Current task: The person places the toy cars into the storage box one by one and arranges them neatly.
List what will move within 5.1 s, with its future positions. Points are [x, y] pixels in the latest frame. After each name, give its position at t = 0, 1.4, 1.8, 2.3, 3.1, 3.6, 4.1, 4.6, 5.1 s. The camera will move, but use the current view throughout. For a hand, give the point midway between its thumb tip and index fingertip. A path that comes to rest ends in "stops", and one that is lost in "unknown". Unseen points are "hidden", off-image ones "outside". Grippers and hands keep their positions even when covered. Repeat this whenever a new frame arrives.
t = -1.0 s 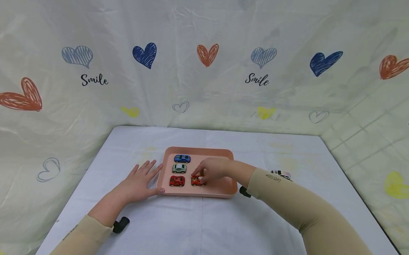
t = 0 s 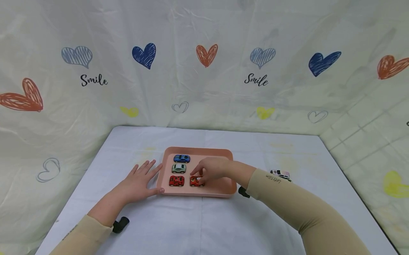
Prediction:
purple toy car: hidden [263, 181] [263, 181] [263, 181] [264, 181] [264, 181] [262, 178] [257, 172] [246, 166]
right hand: [200, 181] [226, 172] [245, 172] [262, 177] [269, 182] [269, 181] [267, 179] [261, 172] [251, 166]

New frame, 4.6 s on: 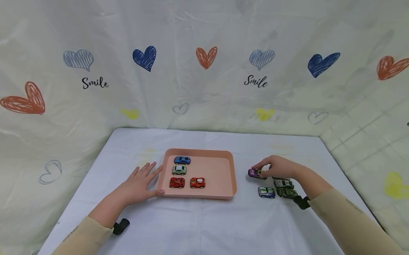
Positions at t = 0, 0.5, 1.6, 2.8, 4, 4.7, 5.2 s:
purple toy car: [257, 174] [246, 168] [209, 164] [199, 170] stops
right hand: [261, 173] [251, 167] [213, 164] [202, 170] [203, 169] [208, 163] [220, 163]

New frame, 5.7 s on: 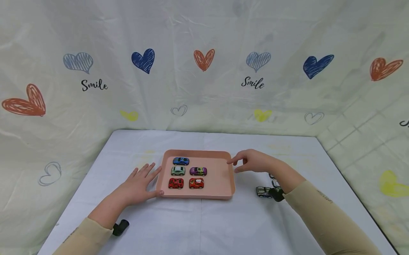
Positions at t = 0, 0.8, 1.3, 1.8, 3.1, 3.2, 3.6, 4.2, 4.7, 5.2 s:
white toy car with green and blue markings: [264, 191] [264, 191] [264, 191] [264, 191] [246, 170] [244, 168] [235, 163] [216, 155] [201, 154] [198, 158]
right hand: [237, 169] [263, 186] [267, 192] [269, 194] [250, 172] [248, 170] [239, 164] [220, 156] [204, 156] [201, 159]

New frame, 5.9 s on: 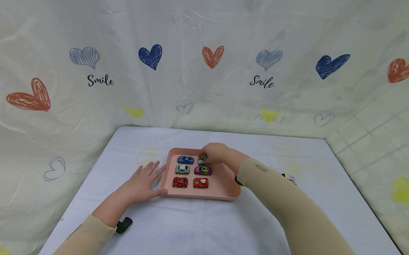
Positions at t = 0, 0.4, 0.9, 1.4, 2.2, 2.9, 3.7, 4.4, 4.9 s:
right hand: [207, 161] [208, 161] [209, 161] [209, 160] [211, 158] [221, 156] [246, 162] [275, 172] [286, 177]

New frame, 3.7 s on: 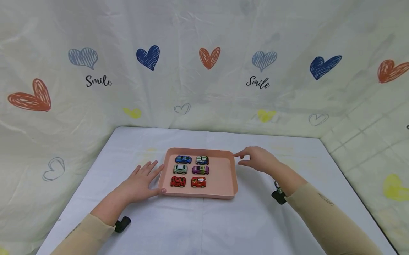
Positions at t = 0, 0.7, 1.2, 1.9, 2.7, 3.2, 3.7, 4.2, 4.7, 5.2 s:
white toy car with pink rear: [284, 174] [284, 174] [284, 174] [280, 175] [279, 173] [277, 169] [269, 166] [253, 164] [234, 166] [225, 173]
right hand: [243, 161] [271, 170] [281, 175] [285, 176] [284, 173] [282, 169] [274, 166] [257, 164] [239, 166] [229, 173]

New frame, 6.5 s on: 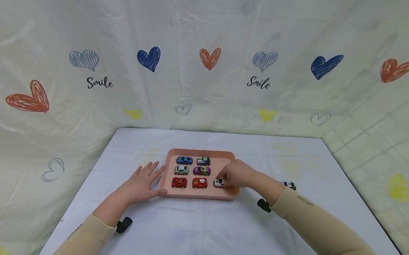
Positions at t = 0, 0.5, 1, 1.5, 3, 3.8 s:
right hand: [226, 183] [225, 183] [225, 182] [227, 179] [266, 177] [289, 185]

